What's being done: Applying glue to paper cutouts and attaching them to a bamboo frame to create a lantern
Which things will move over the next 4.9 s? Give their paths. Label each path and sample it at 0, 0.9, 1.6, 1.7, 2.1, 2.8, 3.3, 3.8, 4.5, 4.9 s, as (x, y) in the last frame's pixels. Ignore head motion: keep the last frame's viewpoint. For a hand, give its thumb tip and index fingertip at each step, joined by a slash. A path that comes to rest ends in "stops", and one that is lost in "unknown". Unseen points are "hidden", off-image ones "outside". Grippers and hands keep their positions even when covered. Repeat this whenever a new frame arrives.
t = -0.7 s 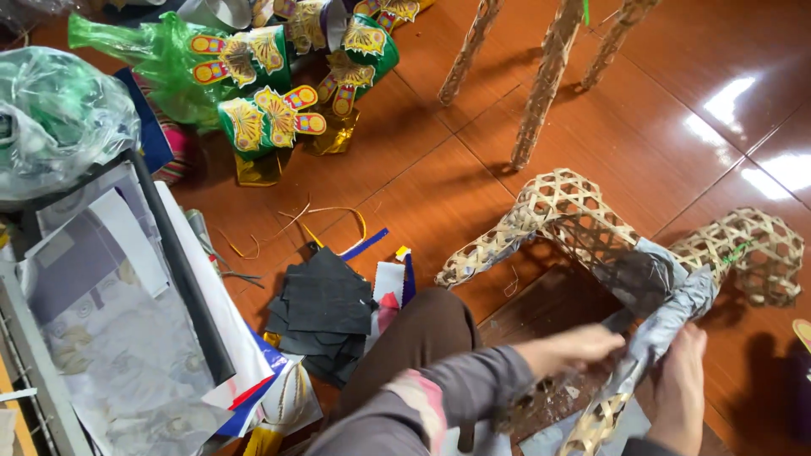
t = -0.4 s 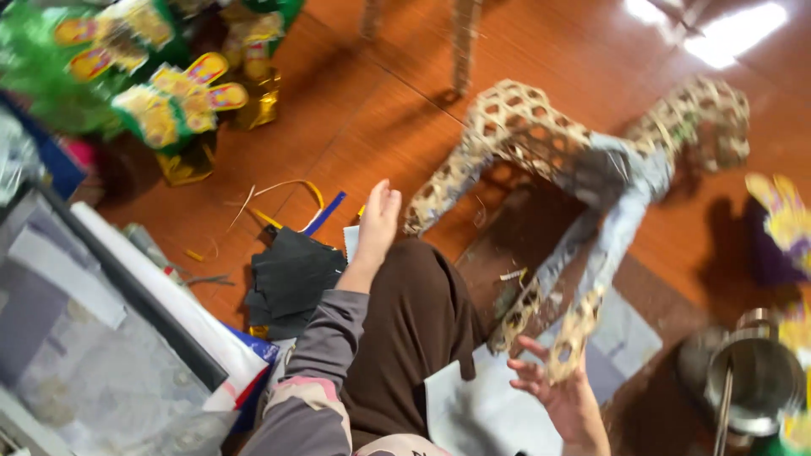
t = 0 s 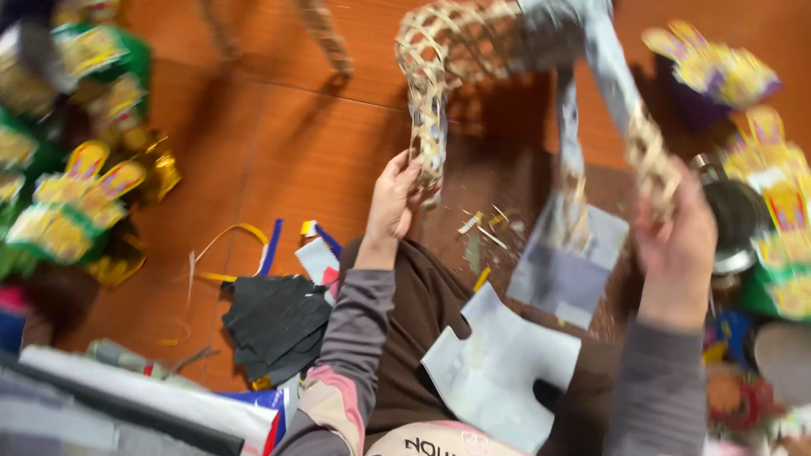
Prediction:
woven bamboo horse frame partly covered in grey paper: (513, 44) (466, 70) stops
rectangular grey-purple printed paper sheet: (570, 260) (572, 243) (536, 210) (532, 211) (528, 215) (531, 211) (535, 206) (529, 203) (516, 193) (528, 203)
long wooden glue brush: (687, 256) (698, 242) (626, 244) (555, 258) (499, 215) (600, 230) (678, 242) (544, 270) (502, 191) (607, 226)
left hand: (416, 162)/(416, 152) (493, 262)/(488, 257) (474, 233)/(474, 233) (471, 235)/(472, 236) (479, 244)/(475, 243) (482, 236)/(482, 231) (478, 228)/(477, 224) (490, 252)/(482, 233) stops
right hand: (677, 175)/(654, 163) (710, 270)/(710, 272) (621, 291)/(625, 277) (579, 305)/(581, 280) (514, 273)/(514, 243) (594, 344)/(598, 342) (681, 280)/(684, 285) (564, 316)/(569, 287) (524, 238)/(521, 207) (609, 312)/(609, 298)

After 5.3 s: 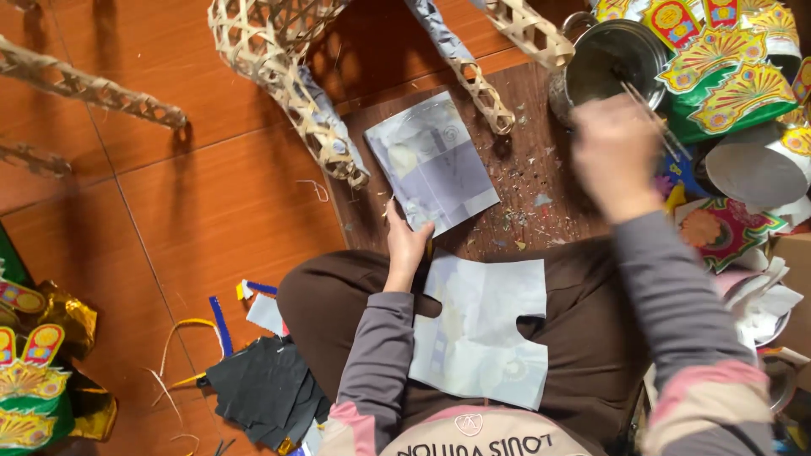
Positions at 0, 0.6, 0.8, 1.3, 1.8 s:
woven bamboo horse frame partly covered in grey paper: (285, 28) (285, 28) (285, 28) (285, 28) (252, 30)
rectangular grey-purple printed paper sheet: (431, 162) (432, 156) (431, 155) (430, 159) (421, 274)
left hand: (431, 224)/(391, 201) (409, 208)/(419, 196) (411, 215)/(422, 198) (396, 209)/(400, 191) (348, 162)/(350, 157)
right hand: (595, 141)/(586, 123) (529, 157)/(514, 130) (557, 143)/(555, 118) (448, 203)/(440, 205) (473, 259)/(459, 263)

